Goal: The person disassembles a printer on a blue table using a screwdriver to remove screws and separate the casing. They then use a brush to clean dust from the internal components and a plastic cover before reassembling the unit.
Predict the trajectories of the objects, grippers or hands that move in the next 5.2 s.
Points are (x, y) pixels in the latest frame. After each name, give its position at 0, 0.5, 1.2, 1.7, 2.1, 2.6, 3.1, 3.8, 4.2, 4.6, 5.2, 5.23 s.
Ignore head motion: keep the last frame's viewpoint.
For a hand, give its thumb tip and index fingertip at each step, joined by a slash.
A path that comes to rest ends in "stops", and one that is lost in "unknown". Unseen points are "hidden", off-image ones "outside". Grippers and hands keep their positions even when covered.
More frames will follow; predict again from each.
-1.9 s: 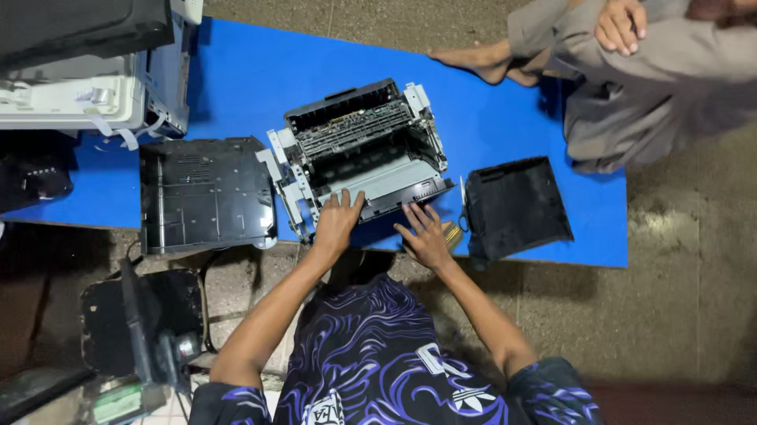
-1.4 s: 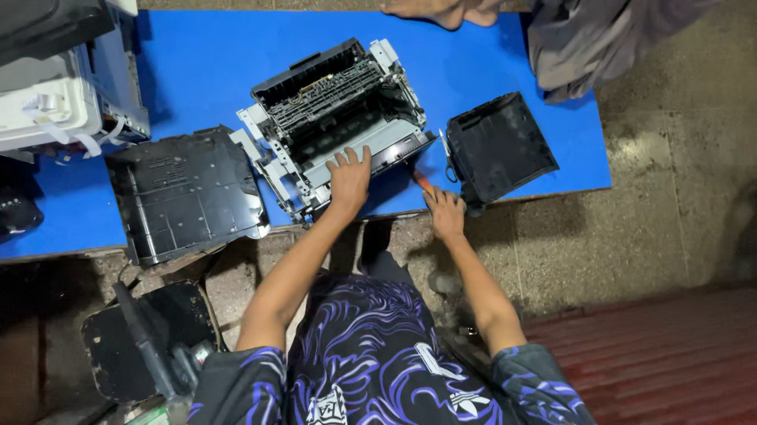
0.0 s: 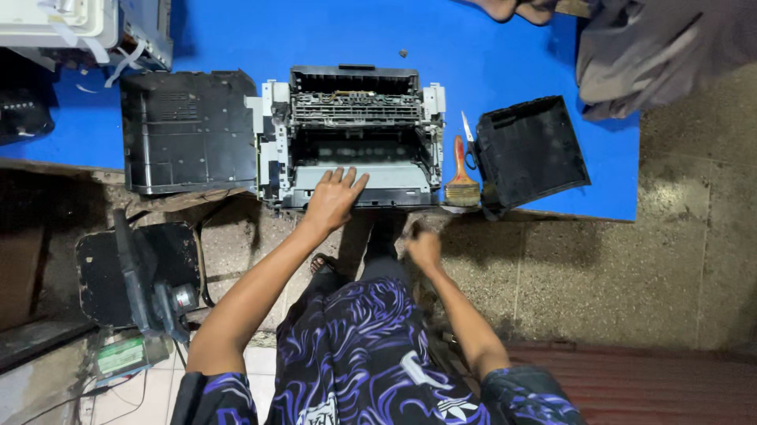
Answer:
left hand: (343, 205)/(365, 174) (340, 206)/(361, 184) (326, 244)/(310, 231) (277, 194)/(295, 177) (277, 197)/(297, 178) (276, 203)/(292, 186) (267, 192)/(285, 159) (385, 248)/(375, 232) (378, 215)/(388, 177) (378, 220)/(386, 177) (385, 216)/(387, 175) (384, 216)/(387, 175)
right hand: (392, 233)/(406, 228) (399, 285)/(406, 269) (374, 258)/(379, 251) (358, 220)/(346, 174) (363, 215)/(348, 170) (358, 207)/(346, 173) (371, 200)/(351, 171) (409, 274)/(411, 263) (390, 208)/(404, 188) (399, 205)/(410, 192) (400, 214)/(407, 207) (400, 215)/(407, 207)

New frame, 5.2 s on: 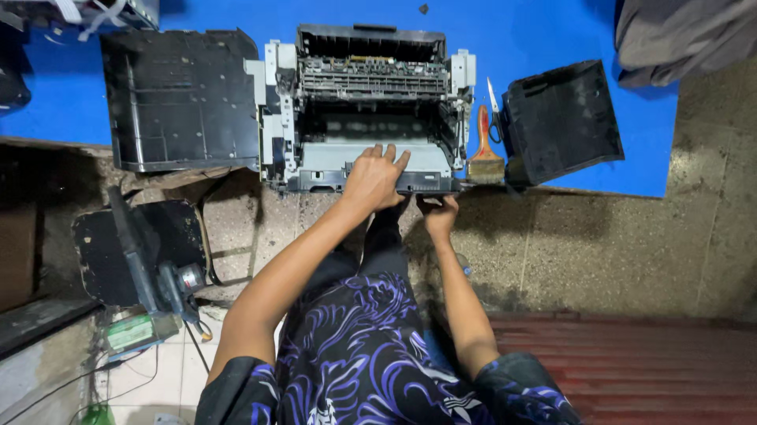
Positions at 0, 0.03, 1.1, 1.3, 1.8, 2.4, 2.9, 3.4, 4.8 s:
black partly disassembled printer: (367, 112) (367, 112) (371, 109) (367, 108) (364, 106) (364, 112) (369, 114) (375, 110) (374, 45)
left hand: (401, 195)/(405, 150) (401, 194)/(405, 150) (398, 175)/(404, 143) (395, 173)/(401, 141) (393, 175)/(402, 141) (426, 187)/(412, 154) (373, 193)/(373, 154) (343, 177)/(353, 152) (340, 55)/(352, 17)
right hand: (417, 192)/(424, 184) (417, 192)/(425, 184) (413, 176)/(424, 160) (411, 176)/(425, 157) (424, 183)/(430, 169) (425, 176)/(432, 169) (421, 209)/(448, 189) (412, 181)/(395, 153) (418, 58)/(409, 11)

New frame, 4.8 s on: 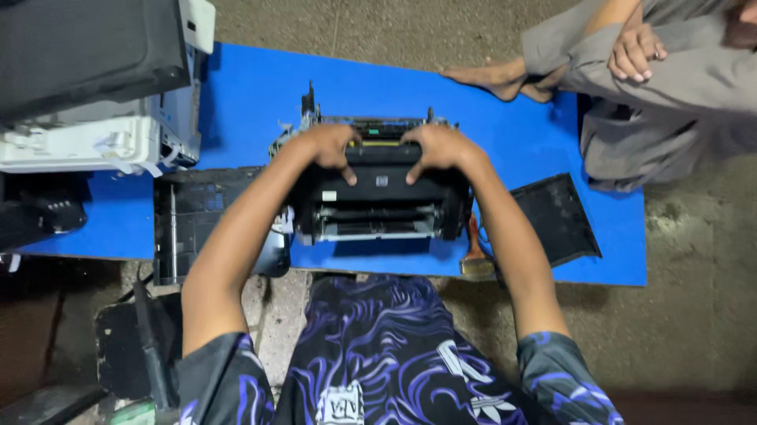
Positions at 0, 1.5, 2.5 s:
black partly disassembled printer: (376, 179) (381, 128) (376, 128)
left hand: (348, 184)/(357, 151) (316, 178)/(304, 161) (307, 161)/(309, 171)
right hand: (412, 183)/(404, 145) (460, 171)/(478, 153) (458, 151)/(458, 159)

